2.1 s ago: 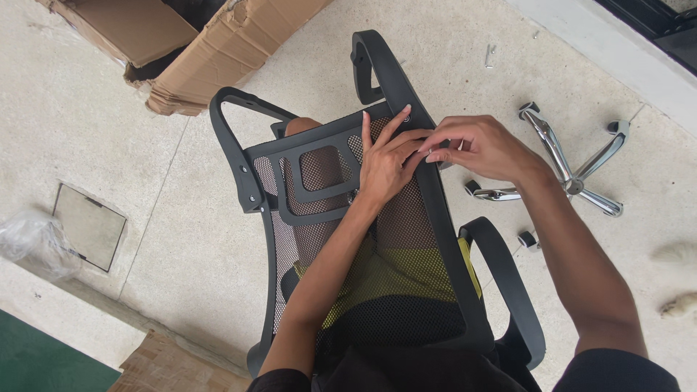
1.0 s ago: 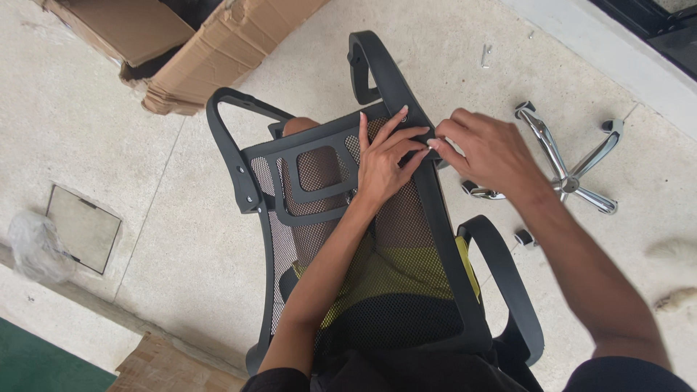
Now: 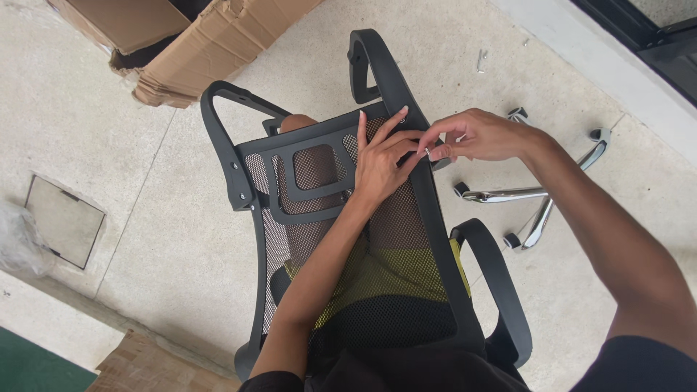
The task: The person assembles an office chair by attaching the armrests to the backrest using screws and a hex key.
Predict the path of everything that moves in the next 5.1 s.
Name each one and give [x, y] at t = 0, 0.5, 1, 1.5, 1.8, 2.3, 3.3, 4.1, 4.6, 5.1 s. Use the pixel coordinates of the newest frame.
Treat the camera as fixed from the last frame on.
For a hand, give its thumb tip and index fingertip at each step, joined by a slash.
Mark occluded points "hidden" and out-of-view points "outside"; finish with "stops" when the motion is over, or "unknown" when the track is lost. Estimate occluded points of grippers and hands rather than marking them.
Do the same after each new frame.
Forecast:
right hand: [428, 155]/[418, 149] [417, 145]/[433, 144] [424, 132]/[446, 156] [438, 145]/[440, 134] [443, 145]/[445, 136] [434, 155]/[452, 166] [430, 147]/[441, 157] [436, 163]/[436, 148] [414, 150]/[427, 144] [419, 150]/[433, 148]

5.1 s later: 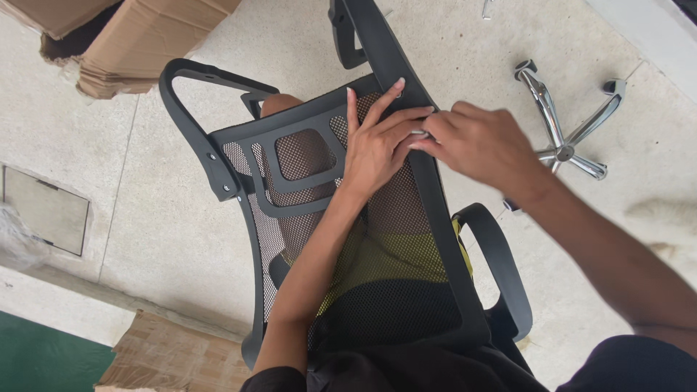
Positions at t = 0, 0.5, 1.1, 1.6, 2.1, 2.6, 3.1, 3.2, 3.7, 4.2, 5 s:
small silver hex key: [420, 133] [423, 125] [413, 126] [419, 124] [426, 122] [402, 81] [394, 83] [391, 86] [405, 87] [402, 92] [395, 98]
left hand: [419, 131]/[427, 122] [420, 136]/[423, 126] [422, 131]/[421, 129] [428, 136]/[427, 132] [416, 133]/[419, 117] [382, 83]/[365, 71] [382, 85]/[366, 71] [381, 86]/[367, 72] [380, 88]/[367, 76] [380, 90]/[367, 78] [393, 98]/[371, 75]
right hand: [419, 135]/[434, 131] [430, 130]/[440, 129] [417, 125]/[440, 131] [429, 122]/[447, 142] [430, 124]/[447, 131] [406, 79]/[422, 87] [398, 78]/[416, 87] [398, 78]/[418, 89] [413, 78]/[431, 81] [430, 69]/[437, 84] [393, 96]/[421, 94]

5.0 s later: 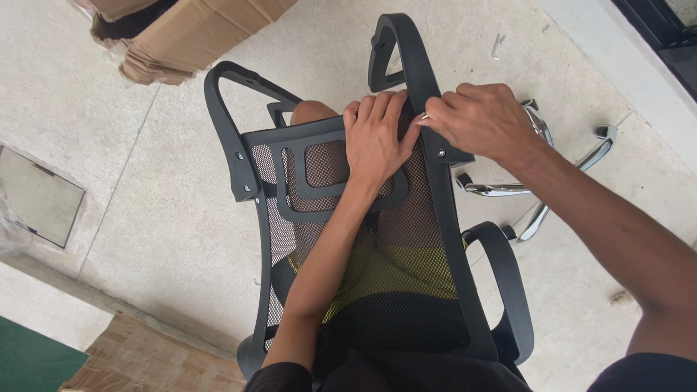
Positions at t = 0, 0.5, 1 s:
left hand: [422, 118]/[405, 95] [424, 129]/[412, 98] [407, 123]/[370, 110]
right hand: [425, 116]/[449, 116] [436, 104]/[450, 132] [433, 103]/[452, 122]

